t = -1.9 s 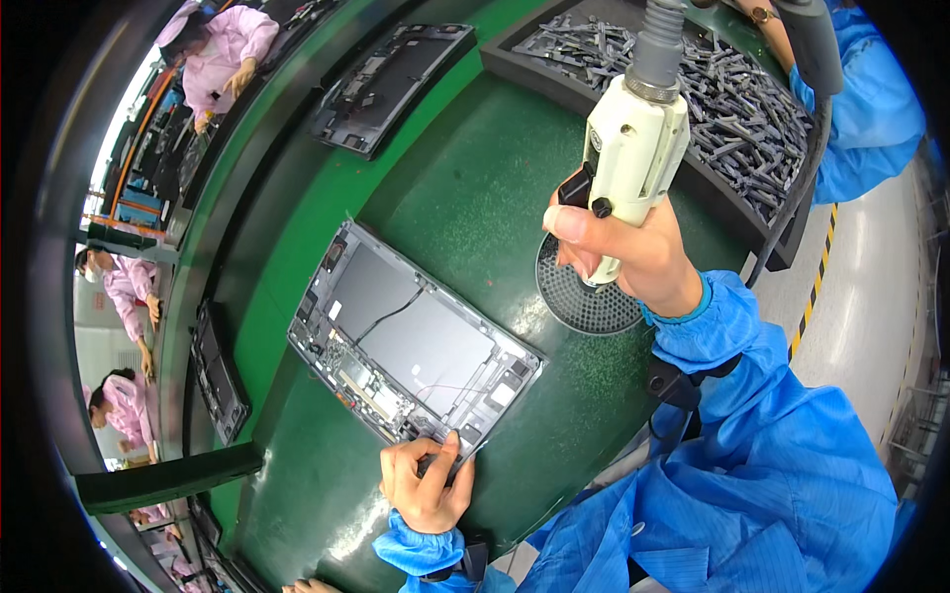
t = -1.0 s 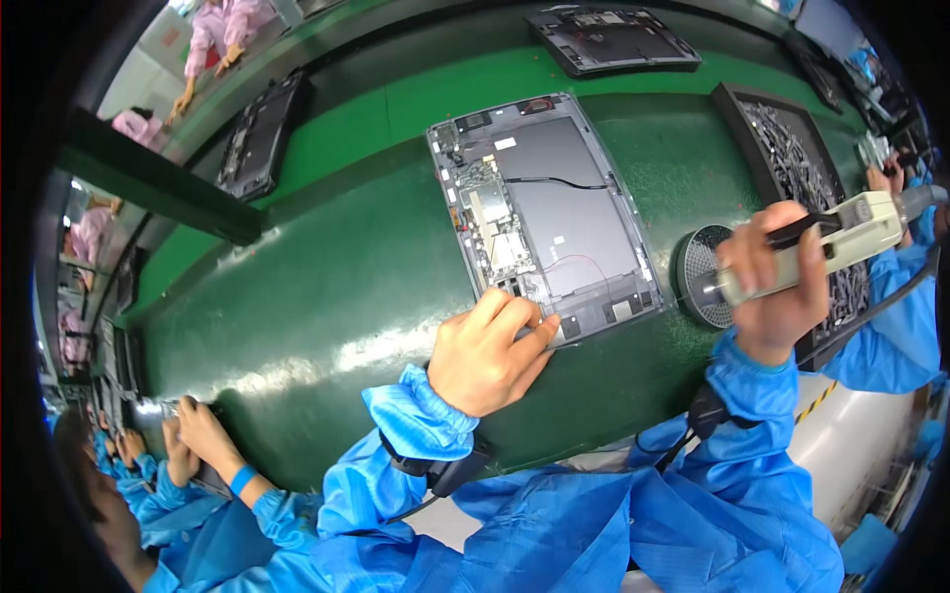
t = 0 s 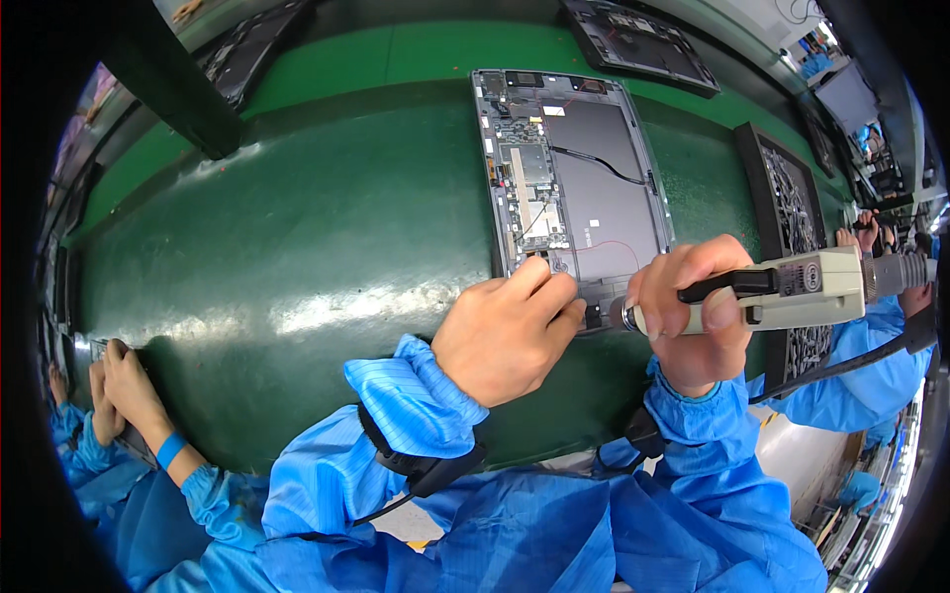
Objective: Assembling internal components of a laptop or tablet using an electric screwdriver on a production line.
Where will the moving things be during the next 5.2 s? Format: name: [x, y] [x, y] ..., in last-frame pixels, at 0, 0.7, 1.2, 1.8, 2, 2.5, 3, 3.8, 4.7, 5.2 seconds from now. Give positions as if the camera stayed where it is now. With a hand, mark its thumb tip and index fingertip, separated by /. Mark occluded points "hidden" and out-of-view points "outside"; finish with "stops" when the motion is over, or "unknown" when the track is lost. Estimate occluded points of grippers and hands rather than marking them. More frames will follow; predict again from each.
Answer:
cream electric screwdriver: [772, 294] [812, 290] [799, 276] [826, 296] [816, 298] [746, 272] [748, 282] [740, 289] [776, 186] [776, 186]
open gray tablet chassis: [572, 196] [572, 196] [572, 196] [572, 196] [572, 196] [572, 196] [572, 196] [572, 196] [573, 201] [589, 209]
left hand: [555, 335]/[577, 307] [527, 340]/[558, 312] [513, 343]/[544, 315] [517, 349]/[550, 309] [524, 347]/[560, 307] [542, 344]/[564, 307] [542, 344]/[561, 308] [538, 340]/[554, 311] [520, 280]/[483, 285] [475, 176]/[449, 207]
right hand: [723, 306]/[690, 276] [802, 265]/[784, 252] [770, 254]/[760, 248] [819, 276]/[797, 260] [825, 289]/[787, 257] [730, 267]/[670, 238] [723, 285]/[661, 246] [634, 308]/[630, 275] [659, 297]/[678, 260] [637, 295]/[626, 286]

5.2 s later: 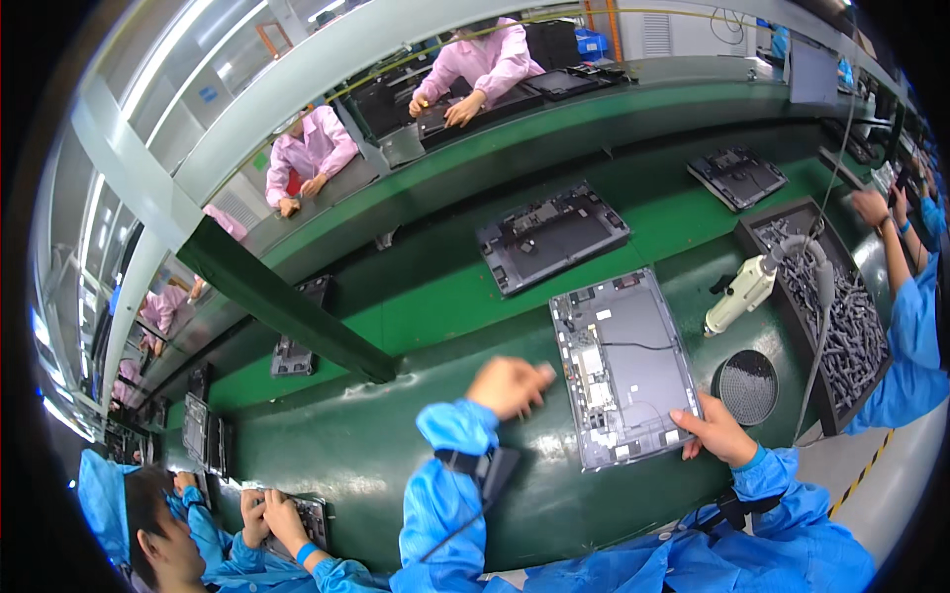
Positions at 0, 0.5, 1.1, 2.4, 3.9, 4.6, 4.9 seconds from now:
open gray tablet chassis: [626, 368] [623, 369] [584, 286] [499, 266] stops
open gray tablet chassis: [552, 237] [550, 233] [489, 202] [616, 368] stops
small black speaker module: hidden hidden hidden [641, 398] [624, 433] [624, 440] [619, 450]
left hand: [549, 369]/[539, 391] [514, 256]/[476, 265] [450, 236]/[448, 235] [577, 408]/[572, 409] [611, 447]/[611, 432] [599, 442]/[604, 435] [584, 430]/[590, 420]
right hand: [674, 412]/[673, 405] [674, 413]/[675, 405] [626, 311]/[621, 328] [652, 409]/[647, 385] [626, 428]/[630, 428] [629, 445]/[626, 435] [633, 444]/[631, 441]

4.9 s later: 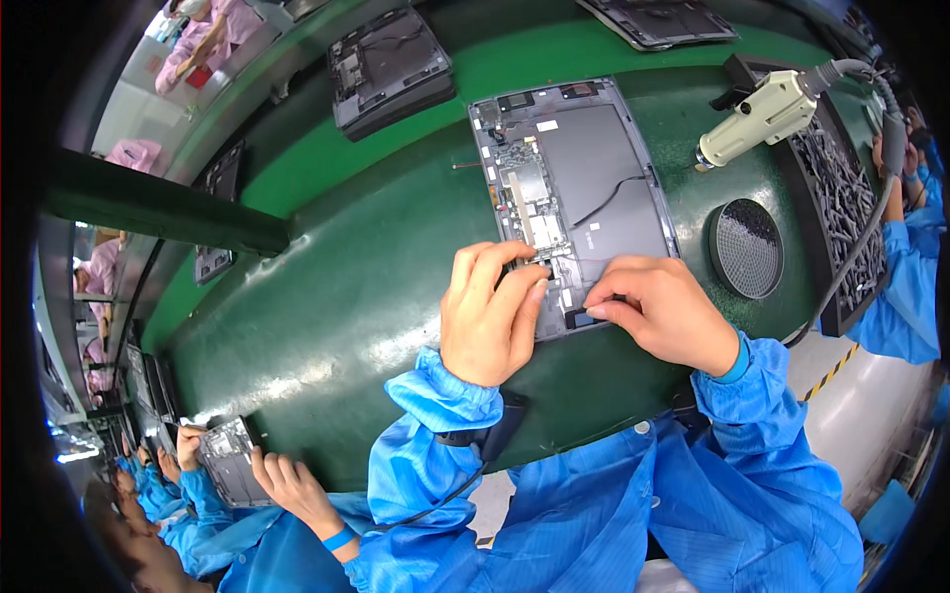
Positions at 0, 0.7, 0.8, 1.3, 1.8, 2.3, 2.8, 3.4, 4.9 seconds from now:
cream electric screwdriver: [758, 117] [739, 96] [734, 98] [824, 193] [805, 183] [798, 190] [760, 247] [721, 277] [807, 194]
small black speaker module: [583, 317] [600, 307] stops
left hand: [533, 287]/[541, 273] [557, 332]/[578, 302] [568, 330]/[588, 301] [555, 334]/[571, 304] [554, 336]/[570, 303] [558, 330]/[578, 297] [579, 331]/[592, 297] [583, 330]/[594, 295] [563, 333]/[583, 298]
right hand: [603, 309]/[600, 305] [711, 116]/[731, 92] [693, 110]/[694, 98] [780, 169]/[773, 182] [761, 163]/[752, 173] [743, 173]/[739, 164] [686, 263]/[669, 230] [660, 306]/[663, 269] [754, 170]/[754, 167]

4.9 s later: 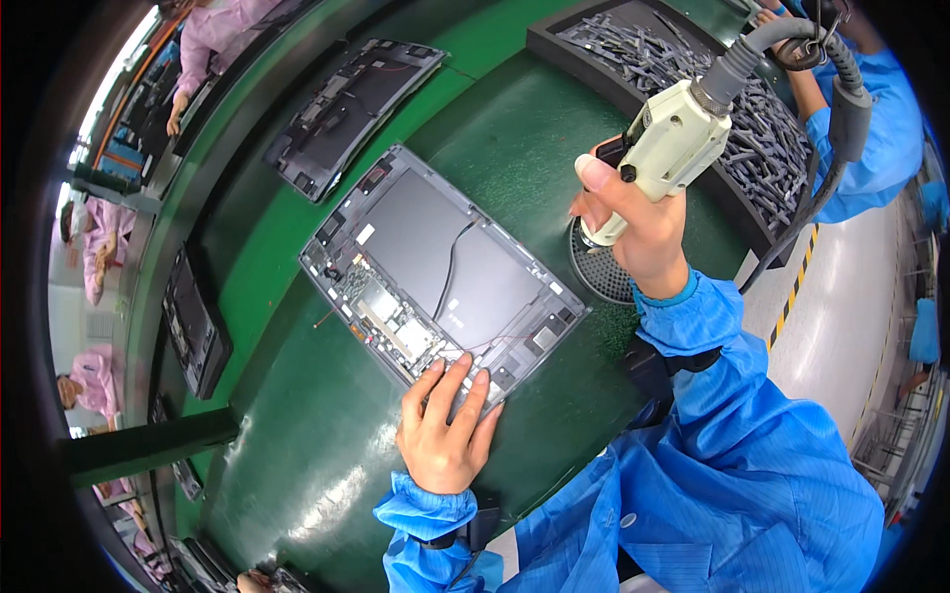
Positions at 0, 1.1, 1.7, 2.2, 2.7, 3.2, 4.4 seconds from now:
cream electric screwdriver: [661, 156] [502, 368] [503, 399] [597, 237] [567, 92] stops
open gray tablet chassis: [442, 279] [442, 279] [442, 279] [442, 279] [438, 271] [446, 275] [300, 170]
open gray tablet chassis: [353, 116] [353, 116] [353, 116] [353, 116] [353, 116] [353, 116] [192, 249]
left hand: [487, 409]/[482, 378] [500, 404]/[474, 373] [500, 402]/[478, 374] [498, 399]/[488, 376] [449, 381]/[385, 355] [403, 374]/[373, 336] [181, 346]/[197, 329]
right hand: [582, 168]/[583, 161] [468, 403]/[450, 356] [466, 429]/[461, 384] [521, 247]/[517, 230] [588, 281]/[582, 210] [550, 324]/[538, 296] [342, 194]/[361, 178]

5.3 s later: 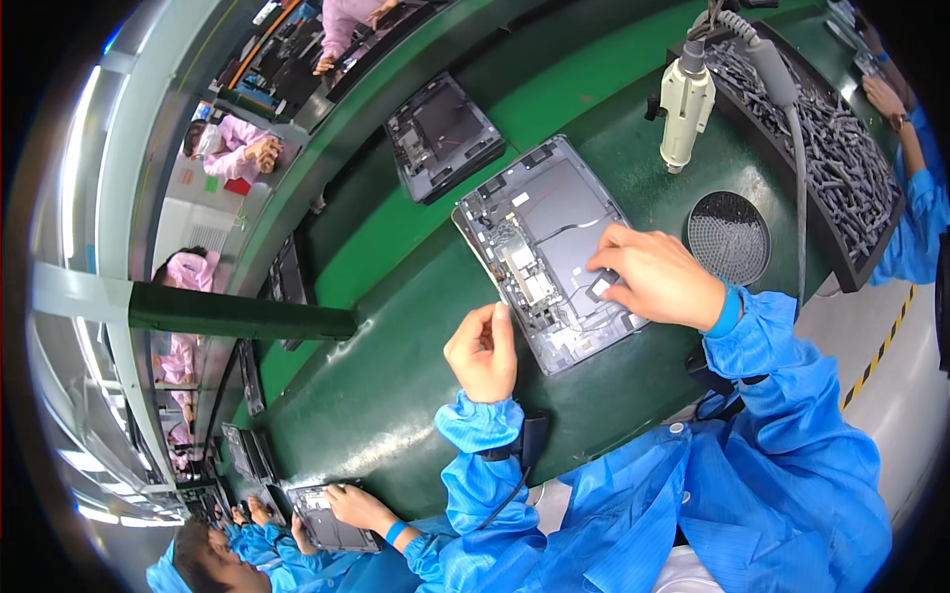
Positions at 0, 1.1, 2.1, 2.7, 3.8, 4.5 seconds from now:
cream electric screwdriver: [684, 111] [684, 111] [684, 111] [684, 111] [682, 102] [769, 161]
small black speaker module: [601, 286] [582, 333] [573, 336] [585, 335] [600, 332] [600, 332]
left hand: [504, 309]/[506, 312] [579, 346]/[564, 329] [581, 350]/[554, 337] [538, 335]/[531, 300] [576, 358]/[584, 341] [570, 355]/[576, 339]
right hand: [608, 285]/[600, 261] [587, 321]/[586, 327] [589, 335]/[582, 321] [606, 321]/[604, 313] [650, 137]/[656, 118] [717, 169]/[721, 171]

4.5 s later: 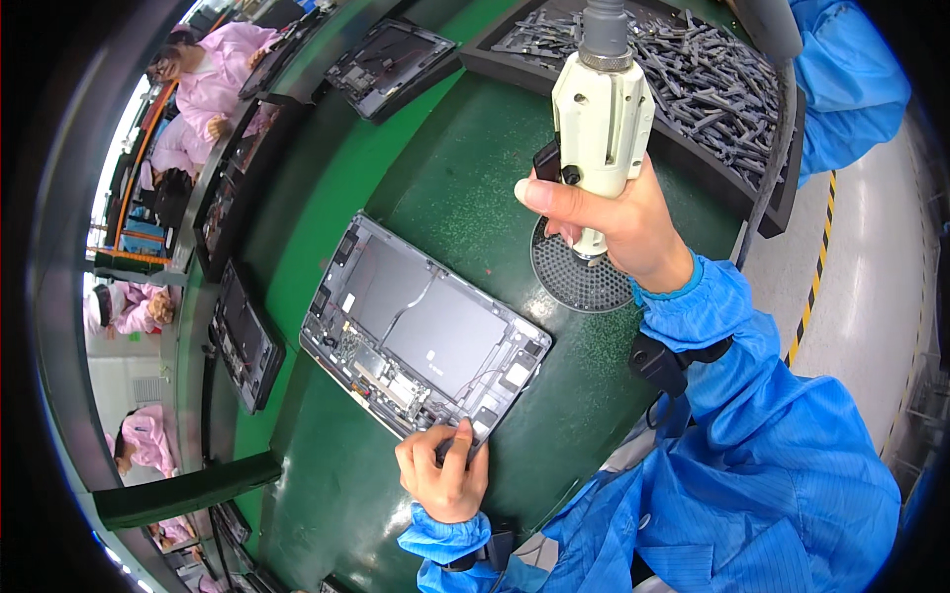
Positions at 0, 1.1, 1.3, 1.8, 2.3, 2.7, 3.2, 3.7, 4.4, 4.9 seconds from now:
cream electric screwdriver: [600, 141] [634, 170] [494, 341] [430, 409] [478, 399] [648, 182] [624, 162] [618, 167] [418, 451] [408, 459]
left hand: [473, 437]/[467, 427] [492, 433]/[477, 422] [489, 429]/[473, 420] [499, 431]/[476, 417] [495, 432]/[473, 419] [492, 435]/[476, 419] [487, 437]/[471, 417] stops
right hand: [525, 192]/[540, 185] [567, 190]/[551, 179] [465, 367]/[453, 335] [431, 416]/[420, 388] [433, 449]/[438, 402] [583, 191]/[572, 183] [545, 208]/[547, 197] [549, 205]/[550, 193] [415, 451]/[406, 419] [411, 462]/[406, 429]

